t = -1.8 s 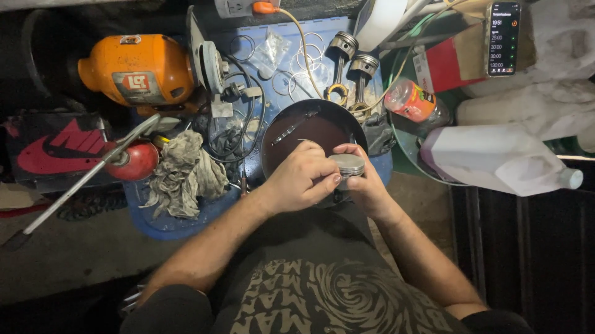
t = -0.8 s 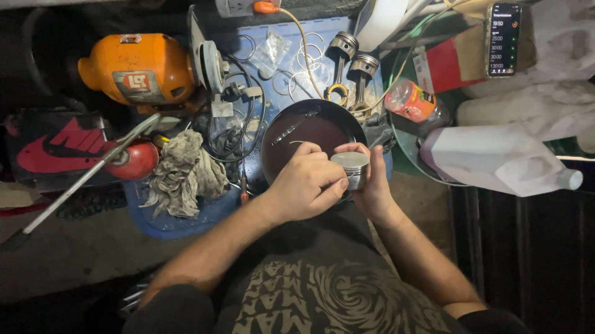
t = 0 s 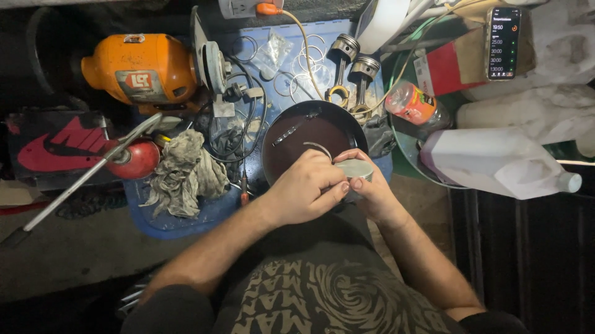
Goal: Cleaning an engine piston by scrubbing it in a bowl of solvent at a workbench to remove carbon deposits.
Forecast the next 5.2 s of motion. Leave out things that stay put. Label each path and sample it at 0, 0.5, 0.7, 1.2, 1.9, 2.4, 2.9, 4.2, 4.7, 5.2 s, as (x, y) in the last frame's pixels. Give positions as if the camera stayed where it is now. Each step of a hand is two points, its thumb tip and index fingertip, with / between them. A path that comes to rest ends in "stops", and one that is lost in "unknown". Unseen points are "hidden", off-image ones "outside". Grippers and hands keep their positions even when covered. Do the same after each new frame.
silver piston with connecting rod: (353, 173) (352, 173) (362, 169) (369, 171) (363, 172) (352, 167) (352, 167) (352, 166) (351, 168) (347, 169)
thin metal piston ring: (317, 147) (290, 152) (268, 144) (279, 134) (288, 155) (295, 138) (305, 141) hidden hidden (310, 144)
left hand: (347, 185)/(334, 196) (337, 189)/(322, 200) (320, 176)/(312, 179) (321, 169)/(321, 166) (311, 171)/(308, 173) (340, 166)/(331, 174) (346, 170)/(332, 181) (349, 169)/(337, 176) (349, 177)/(338, 186) (339, 177)/(328, 183)
right hand: (351, 181)/(338, 156) (343, 182)/(341, 157) (352, 171)/(349, 149) (376, 166)/(356, 150) (388, 172)/(357, 147) (372, 164)/(351, 151) (368, 159)/(343, 146) (356, 166)/(337, 147) (352, 171)/(336, 152) (344, 175)/(333, 156)

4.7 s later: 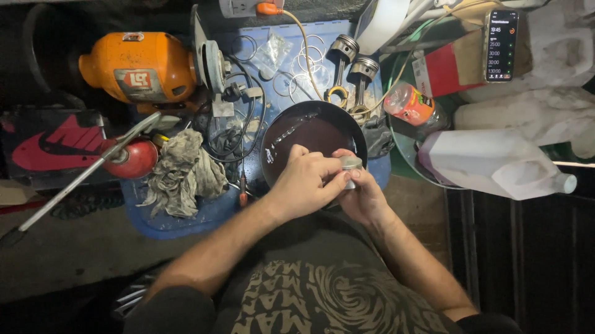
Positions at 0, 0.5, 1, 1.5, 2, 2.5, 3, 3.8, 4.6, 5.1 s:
silver piston with connecting rod: (351, 169) (347, 170) (327, 154) (328, 148) (331, 150) (333, 149) (337, 145) hidden (324, 143) (327, 142)
left hand: (349, 178)/(338, 186) (339, 178)/(328, 183) (325, 142)/(317, 154) (326, 141)/(321, 148) (332, 141)/(324, 150) (338, 145)/(325, 152) (332, 140)/(324, 148) (335, 140)/(325, 147) (315, 149)/(306, 158) (323, 137)/(318, 150)
right hand: (352, 172)/(336, 153) (344, 176)/(333, 157) (326, 142)/(318, 150) (313, 160)/(320, 139) (320, 156)/(333, 137) (321, 154)/(334, 154) (326, 158)/(332, 154) (326, 161)/(338, 148) (323, 149)/(331, 147) (325, 147)/(332, 145)

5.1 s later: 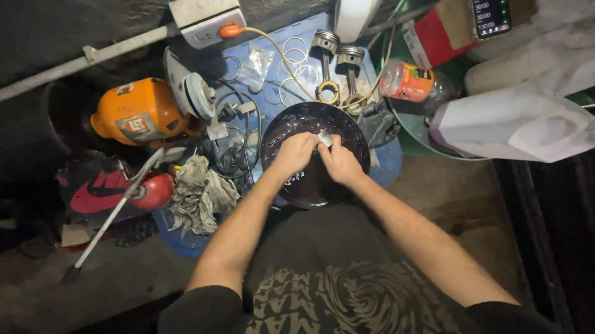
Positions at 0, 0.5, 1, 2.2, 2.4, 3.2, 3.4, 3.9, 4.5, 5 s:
left hand: (315, 136)/(315, 149) (318, 138)/(317, 149) (321, 140)/(315, 150) (330, 137)/(318, 145) (330, 137)/(318, 146) (311, 146)/(309, 158) (309, 136)/(312, 149) (317, 136)/(316, 146) (314, 140)/(318, 146) (312, 140)/(313, 153)
right hand: (322, 145)/(331, 141) (321, 145)/(331, 142) (325, 144)/(335, 149) (323, 164)/(327, 162) (321, 165)/(328, 160) (310, 153)/(335, 138) (309, 153)/(335, 139) (311, 154)/(334, 138) (310, 153)/(335, 140) (312, 149)/(334, 139)

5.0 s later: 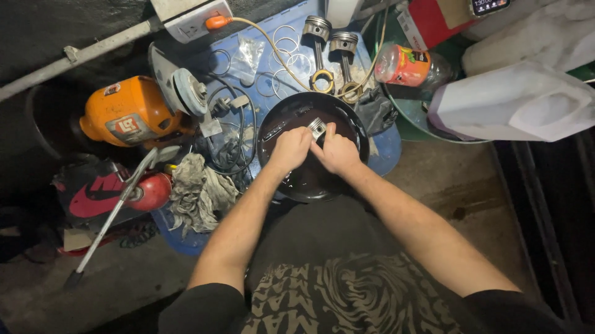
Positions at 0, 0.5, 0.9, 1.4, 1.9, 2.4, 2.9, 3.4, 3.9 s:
silver piston with connecting rod: (317, 128) (317, 125) (320, 126) (312, 132) (308, 138) (307, 138) (306, 136) (303, 142) (299, 143)
left hand: (308, 131)/(310, 144) (300, 139)/(302, 147) (303, 146)/(297, 155) (292, 139)/(291, 150) (285, 145)/(283, 155) (286, 146)/(285, 155) (285, 146)/(284, 157) (285, 147)/(282, 159) (284, 152)/(282, 160)
right hand: (309, 141)/(331, 129) (312, 133)/(332, 129) (312, 131)/(330, 130) (319, 145)/(330, 138) (318, 156)/(323, 148) (320, 156)/(322, 145) (320, 158)/(324, 151) (308, 161)/(318, 143) (291, 161)/(307, 135)

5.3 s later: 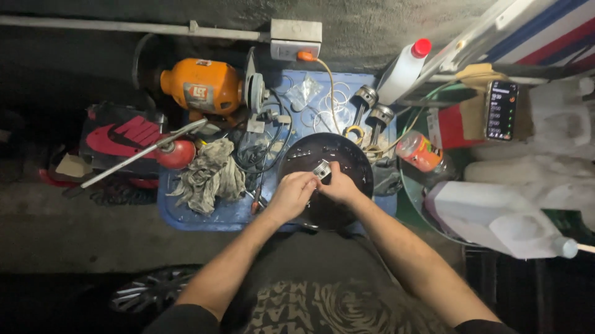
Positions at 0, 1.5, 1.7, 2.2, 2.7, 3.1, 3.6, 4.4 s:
silver piston with connecting rod: (322, 170) (327, 174) (328, 175) (329, 174) (336, 172) (339, 171) (338, 171) (349, 161)
left hand: (314, 182)/(319, 181) (327, 180)/(322, 191) (328, 184)/(320, 191) (329, 181)/(322, 189) (329, 174)/(328, 184) (334, 173)/(327, 185) (335, 176)/(328, 185) (331, 189)/(325, 191)
right hand: (311, 180)/(327, 167) (317, 184)/(328, 169) (314, 185)/(327, 171) (319, 183)/(330, 174) (324, 180)/(329, 179) (331, 181)/(333, 180) (331, 181)/(332, 176) (348, 161)/(349, 163)

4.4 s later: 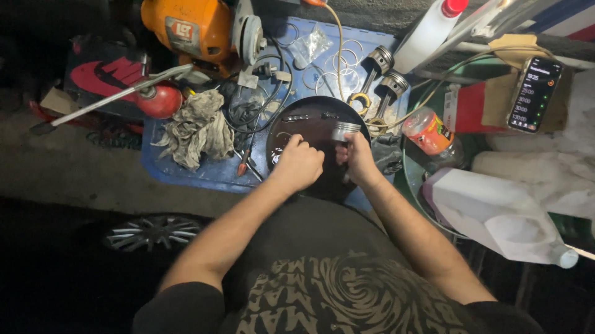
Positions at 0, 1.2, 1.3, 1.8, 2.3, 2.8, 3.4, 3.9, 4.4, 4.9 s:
left hand: (321, 162)/(316, 162) (332, 138)/(323, 149) (333, 139)/(324, 148) (331, 140)/(325, 150) (316, 140)/(310, 150) (322, 171)/(314, 174) (337, 138)/(327, 150) (338, 139)/(327, 147) (334, 143)/(324, 152) (332, 141)/(320, 153)
right hand: (344, 133)/(345, 135) (336, 139)/(331, 139) (336, 139)/(332, 139) (337, 137)/(331, 142) (348, 132)/(334, 145) (361, 131)/(343, 147) (350, 131)/(332, 143) (338, 133)/(334, 142) (335, 138)/(341, 150) (342, 136)/(328, 134)

